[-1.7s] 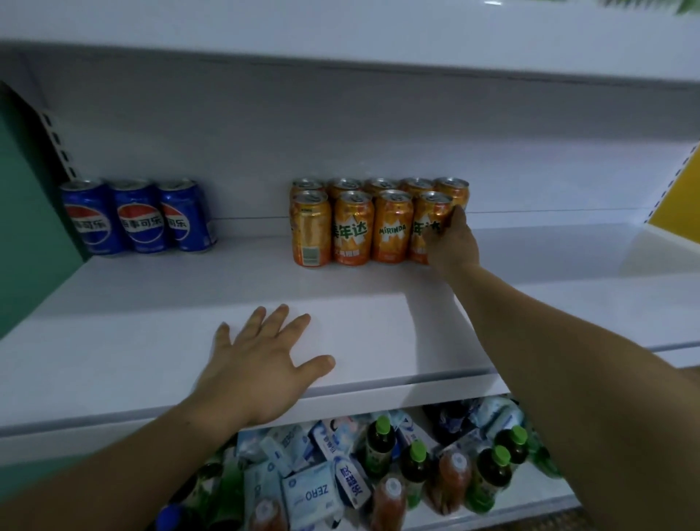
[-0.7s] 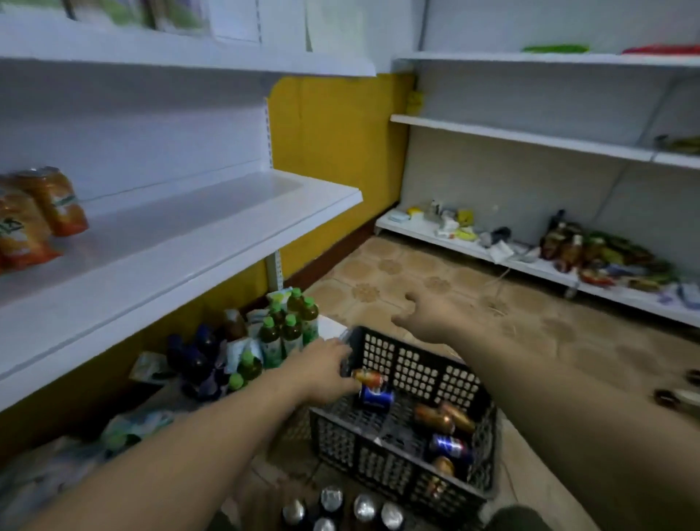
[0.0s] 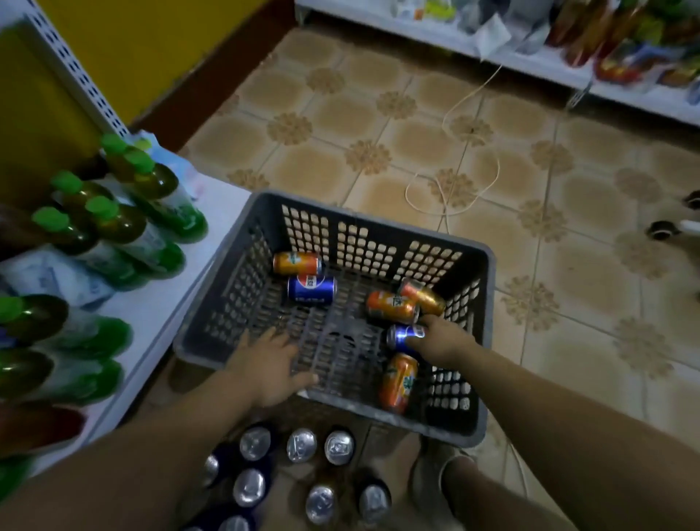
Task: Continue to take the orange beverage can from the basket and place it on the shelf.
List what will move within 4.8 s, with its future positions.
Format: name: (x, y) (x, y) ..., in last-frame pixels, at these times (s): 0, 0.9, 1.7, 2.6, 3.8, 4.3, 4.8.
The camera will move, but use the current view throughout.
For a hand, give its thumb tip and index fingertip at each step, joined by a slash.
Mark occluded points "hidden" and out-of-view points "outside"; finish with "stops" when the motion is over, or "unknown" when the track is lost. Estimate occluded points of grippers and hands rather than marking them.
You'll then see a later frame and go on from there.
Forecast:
orange Mirinda can: (398, 382) (345, 339) hidden hidden hidden hidden hidden
right hand: (403, 336)/(415, 325) (338, 332)/(363, 293) unknown

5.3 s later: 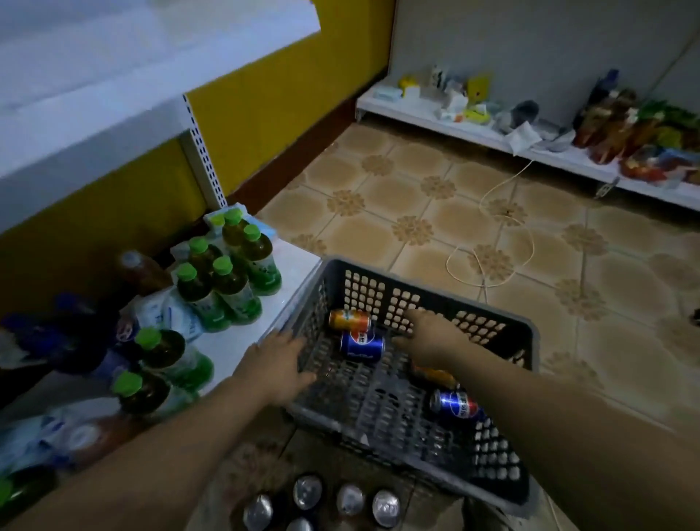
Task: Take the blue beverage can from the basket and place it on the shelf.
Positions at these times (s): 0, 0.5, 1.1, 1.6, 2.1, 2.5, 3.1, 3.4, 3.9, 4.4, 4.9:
blue Pepsi can: (362, 346) (356, 342) (345, 355) (181, 318) hidden hidden hidden hidden hidden hidden hidden
left hand: (320, 369)/(306, 328) (316, 365)/(286, 323) (316, 370)/(286, 327) (205, 390)/(167, 294) unknown
right hand: (392, 338)/(400, 321) (360, 356)/(369, 331) (342, 360)/(359, 355) (127, 348)/(184, 269) unknown

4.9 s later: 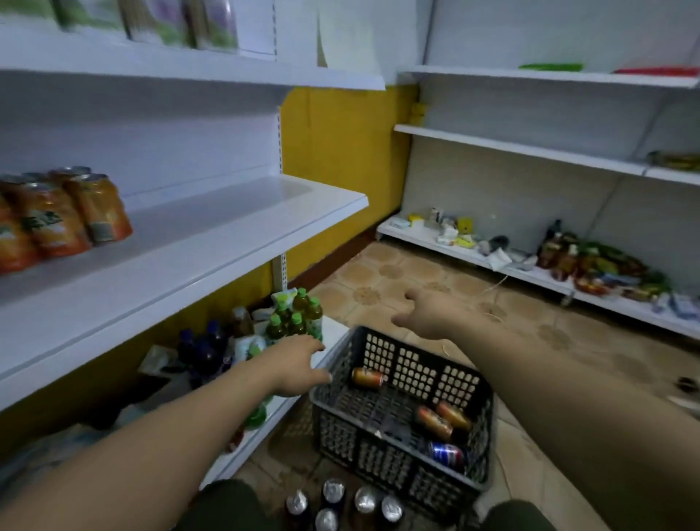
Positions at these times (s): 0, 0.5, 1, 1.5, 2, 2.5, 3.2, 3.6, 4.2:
blue Pepsi can: (446, 454) (446, 454) (433, 445) (426, 445) (365, 346) (260, 268) outside outside outside
left hand: (336, 372)/(323, 339) (356, 380)/(343, 359) (348, 397)/(326, 369) (343, 402)/(326, 372) (357, 366)/(349, 342) (263, 268)/(248, 245) outside outside outside
right hand: (390, 313)/(405, 291) (413, 360)/(423, 352) (422, 437)/(431, 437) (420, 447)/(429, 434) (371, 345)/(383, 331) (266, 313)/(274, 280) outside outside outside

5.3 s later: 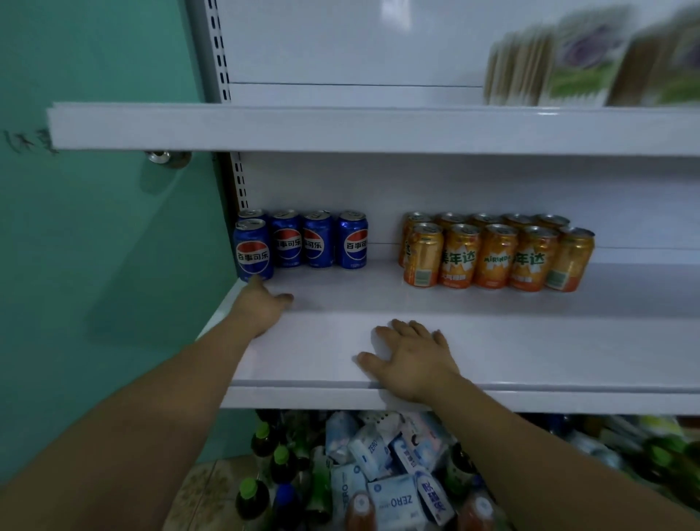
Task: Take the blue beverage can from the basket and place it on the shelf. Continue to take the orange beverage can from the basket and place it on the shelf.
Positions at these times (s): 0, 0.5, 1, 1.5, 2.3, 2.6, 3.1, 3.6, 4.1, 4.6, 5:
orange Mirinda can: outside outside outside outside outside outside outside outside (647, 373) (473, 343) (447, 312)
left hand: (291, 295)/(261, 275) (588, 442)/(554, 386) outside outside outside outside outside outside (661, 429)/(614, 351) (401, 373)/(378, 337) (403, 367)/(378, 325)
right hand: (359, 352)/(376, 322) outside outside outside outside outside outside outside (642, 348)/(662, 298) (451, 330)/(483, 294) (436, 315)/(464, 265)

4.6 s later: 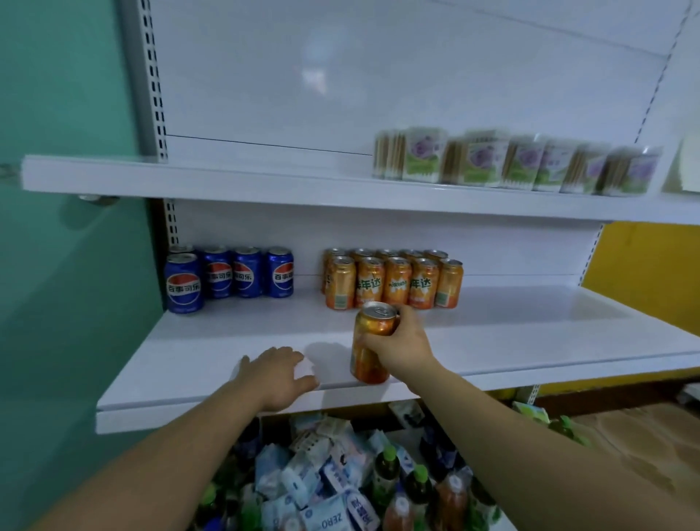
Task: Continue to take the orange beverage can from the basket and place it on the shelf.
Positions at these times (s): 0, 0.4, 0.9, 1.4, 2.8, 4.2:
orange Mirinda can: (373, 343) (356, 323) (344, 299) (345, 295) hidden hidden
left hand: (321, 376)/(302, 351) (323, 372)/(303, 341) (323, 370)/(303, 339) (322, 370)/(302, 339) outside outside
right hand: (356, 334)/(379, 306) (348, 327)/(368, 287) (333, 300)/(358, 274) (333, 298)/(360, 276) outside outside

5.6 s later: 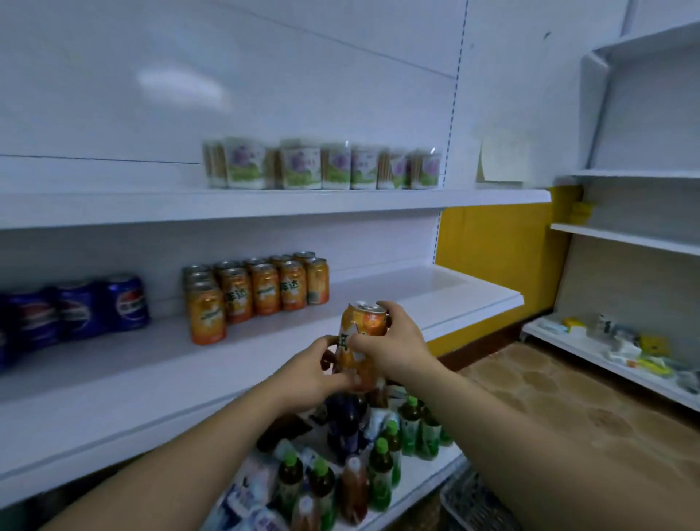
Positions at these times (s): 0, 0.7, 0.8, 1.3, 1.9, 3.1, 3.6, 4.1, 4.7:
orange Mirinda can: (361, 345) (240, 333) (234, 328) (233, 306) (235, 305) hidden hidden hidden hidden
orange Mirinda can: outside outside outside outside outside outside outside outside (562, 501)
left hand: (365, 376)/(347, 343) (178, 389)/(158, 367) (178, 389)/(158, 366) (176, 389)/(157, 365) (263, 376)/(248, 346) outside outside outside outside/(545, 490)
right hand: (347, 337)/(375, 301) (233, 335)/(253, 299) (230, 331)/(248, 296) (231, 308)/(251, 279) (350, 325)/(370, 301) outside outside outside (558, 488)/(582, 458)

